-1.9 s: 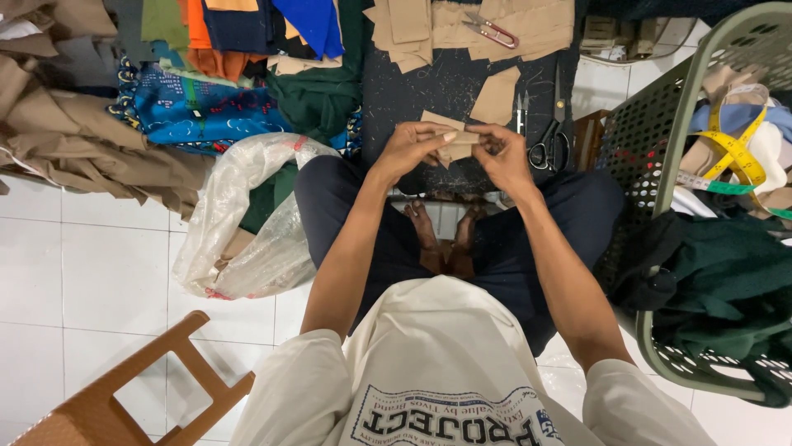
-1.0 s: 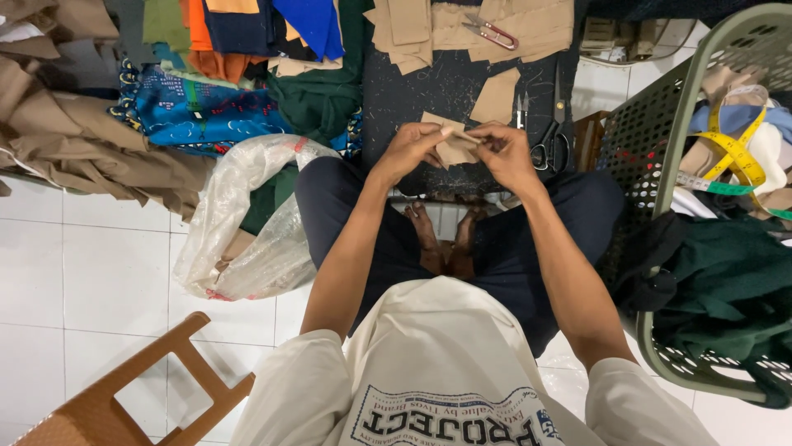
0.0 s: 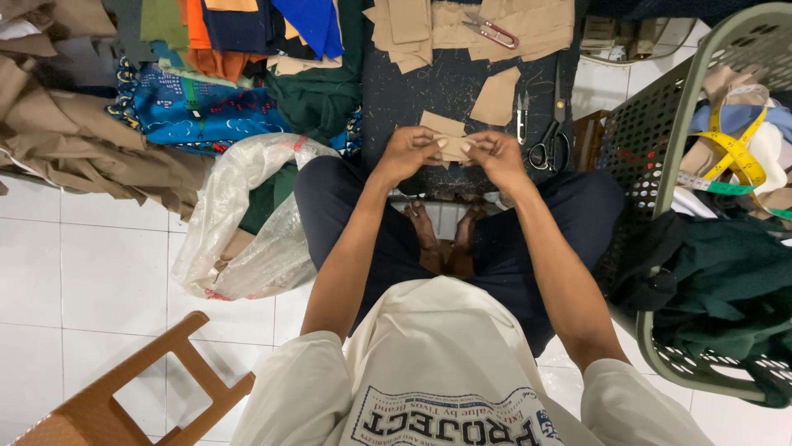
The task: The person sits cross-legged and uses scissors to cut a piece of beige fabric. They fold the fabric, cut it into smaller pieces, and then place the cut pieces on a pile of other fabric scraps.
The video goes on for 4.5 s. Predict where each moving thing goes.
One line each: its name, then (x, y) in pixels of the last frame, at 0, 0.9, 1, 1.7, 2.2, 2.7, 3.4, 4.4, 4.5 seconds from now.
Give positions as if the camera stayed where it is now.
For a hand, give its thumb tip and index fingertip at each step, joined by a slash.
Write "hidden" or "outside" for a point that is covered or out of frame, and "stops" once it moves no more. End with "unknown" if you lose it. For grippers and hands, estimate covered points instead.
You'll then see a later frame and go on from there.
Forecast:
angular beige fabric piece: (496, 97) (496, 97) (496, 97) (494, 97) (481, 108) (478, 118) (471, 122) (464, 123) (464, 123)
left hand: (446, 144)/(445, 137) (453, 155)/(458, 135) (461, 160)/(458, 137) (466, 161)/(457, 129) (472, 115)/(464, 93) (470, 120)/(472, 104) (469, 132)/(468, 110) (451, 108)/(458, 123) (452, 107)/(459, 123)
right hand: (462, 145)/(464, 137) (485, 131)/(496, 139) (479, 138)/(488, 145) (511, 85)/(520, 66) (493, 104)/(499, 78) (486, 118)/(489, 104) (498, 108)/(496, 99) (462, 158)/(455, 155) (463, 158)/(455, 153)

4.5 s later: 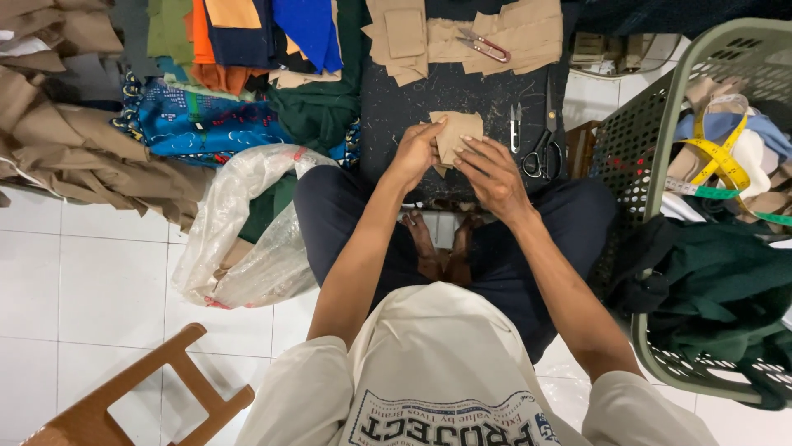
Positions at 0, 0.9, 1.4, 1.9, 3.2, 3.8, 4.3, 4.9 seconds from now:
angular beige fabric piece: (459, 134) (452, 143) (437, 144) (438, 137) (477, 132) (473, 132) (443, 139) (433, 139)
left hand: (448, 119)/(455, 135) (462, 150)/(461, 148) (438, 157)/(435, 152) (444, 156)/(445, 142) (436, 139)/(442, 129) (432, 140)/(439, 143) (440, 166)/(442, 153) (448, 170)/(441, 146)
right hand: (459, 167)/(451, 163) (461, 143)/(462, 135) (451, 151)/(446, 137) (451, 137)/(446, 127) (488, 133)/(493, 123) (487, 131)/(491, 123) (456, 136)/(453, 126) (443, 134)/(441, 125)

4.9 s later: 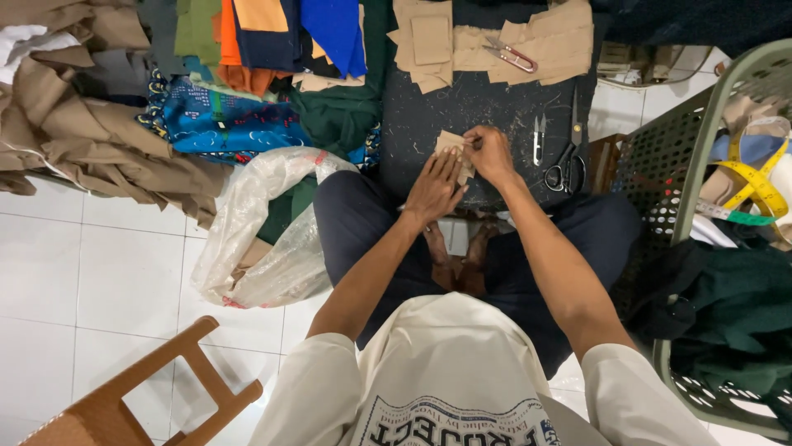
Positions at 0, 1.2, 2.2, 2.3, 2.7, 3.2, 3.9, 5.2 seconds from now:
stack of beige fabric rectangles: (426, 43) (423, 30) (467, 148) (467, 148) (469, 149) (470, 149) (460, 126) (460, 126)
red thread snips: (514, 57) (514, 57) (514, 57) (514, 57) (514, 57) (514, 57) (514, 57) (423, 44)
left hand: (470, 183)/(463, 158) (475, 185)/(468, 152) (439, 175)/(438, 166) (439, 165)/(440, 155) (474, 155)/(475, 125) (470, 138)/(475, 131) (493, 170)/(486, 136) (488, 172)/(481, 140)
right hand: (465, 146)/(464, 137) (431, 29)/(440, 30) (467, 165)/(478, 180) (472, 167)/(483, 184) (486, 172)/(496, 175) (498, 160)/(501, 165) (527, 101)/(533, 103) (415, 46)/(422, 52)

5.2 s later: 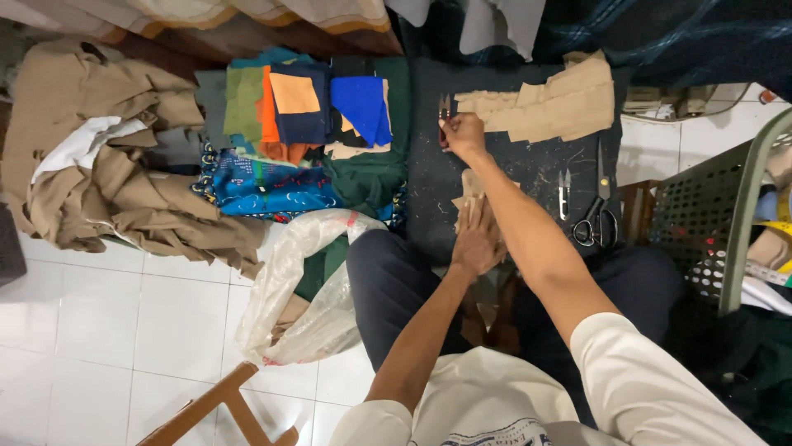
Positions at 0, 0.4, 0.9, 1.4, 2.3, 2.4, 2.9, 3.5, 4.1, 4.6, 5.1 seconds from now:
bunch of overlapping beige fabric scraps: (554, 105) (554, 105) (549, 107) (551, 104) (514, 218) (510, 220) (484, 215) (483, 238) (491, 215) stops
left hand: (515, 243)/(505, 210) (516, 240)/(508, 202) (516, 241)/(507, 203) (515, 246)/(507, 208) (513, 263)/(497, 196) (519, 263)/(518, 221) (479, 210)/(497, 204) (487, 227)/(482, 222) (483, 217)/(472, 199) (479, 227)/(449, 204) (489, 227)/(465, 211)
right hand: (438, 122)/(445, 126) (567, 96)/(595, 83) (588, 107)/(606, 100) (591, 88)/(605, 89) (540, 201)/(538, 190) (531, 201)/(525, 189) (517, 211)/(505, 201) (533, 244)/(545, 219) (514, 202)/(525, 185) (500, 222)/(520, 211) (496, 221)/(509, 214)

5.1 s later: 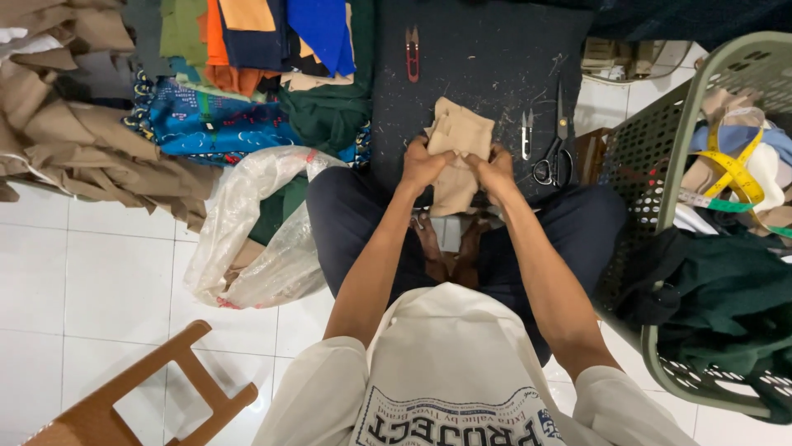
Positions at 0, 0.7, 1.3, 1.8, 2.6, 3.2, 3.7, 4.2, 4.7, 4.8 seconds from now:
bunch of overlapping beige fabric scraps: (458, 152) (383, 105) outside outside (294, 3) stops
red thread snips: (412, 56) (412, 56) (412, 56) (412, 56) (412, 56) (412, 56) (415, 48) (409, 33) stops
white and black thread snips: (526, 135) (526, 135) (526, 135) (526, 135) (526, 135) (529, 132) (532, 129) (538, 133) (590, 133) (600, 133)
left hand: (458, 154)/(433, 142) (381, 104)/(366, 90) outside outside (301, 5)/outside (390, 22)/(380, 13) (419, 64)/(404, 58) (426, 46)/(404, 37) (572, 145)/(554, 134) (578, 150)/(556, 128)
right hand: (464, 152)/(476, 148) (391, 105)/(405, 90) outside outside (303, 5)/outside (499, 85)/(508, 80) (529, 143)/(540, 135) (527, 150)/(540, 144) (586, 134)/(591, 130) (594, 134)/(599, 131)

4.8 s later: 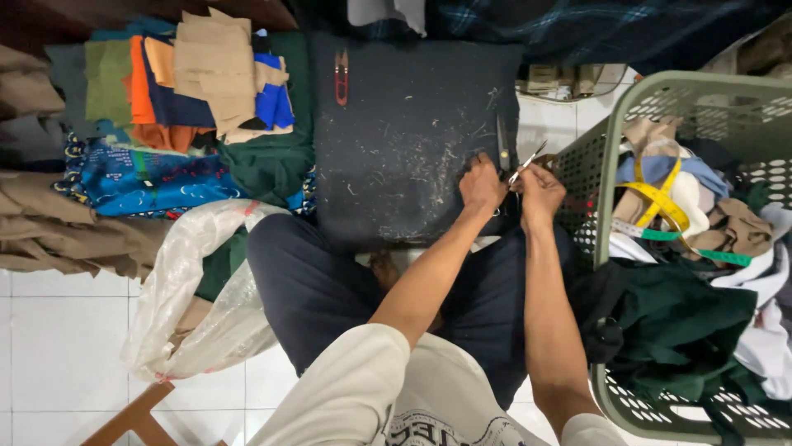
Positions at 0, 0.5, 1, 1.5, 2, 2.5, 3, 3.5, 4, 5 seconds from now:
white and black thread snips: (526, 165) (535, 164) (514, 147) (468, 119) (393, 66) (357, 59) (352, 81) stops
large black-handled scissors: (504, 164) (506, 154) (405, 103) (330, 88) (326, 93) (330, 94) (324, 117) stops
left hand: (507, 182)/(485, 162) (508, 176)/(498, 162) (415, 127)/(397, 110) (339, 106)/(326, 94) (337, 108)/(322, 100) (345, 102)/(321, 90) (398, 141)/(383, 112) (433, 254)/(441, 234) (451, 269)/(457, 257) (444, 266)/(454, 248)
right hand: (519, 167)/(524, 163) (530, 163)/(537, 161) (505, 153)/(518, 146) (464, 133)/(473, 122) (388, 82)/(398, 74) (351, 73)/(360, 67) (443, 102)/(472, 82) (443, 179)/(442, 162) (470, 165)/(478, 154) (462, 203)/(479, 187)

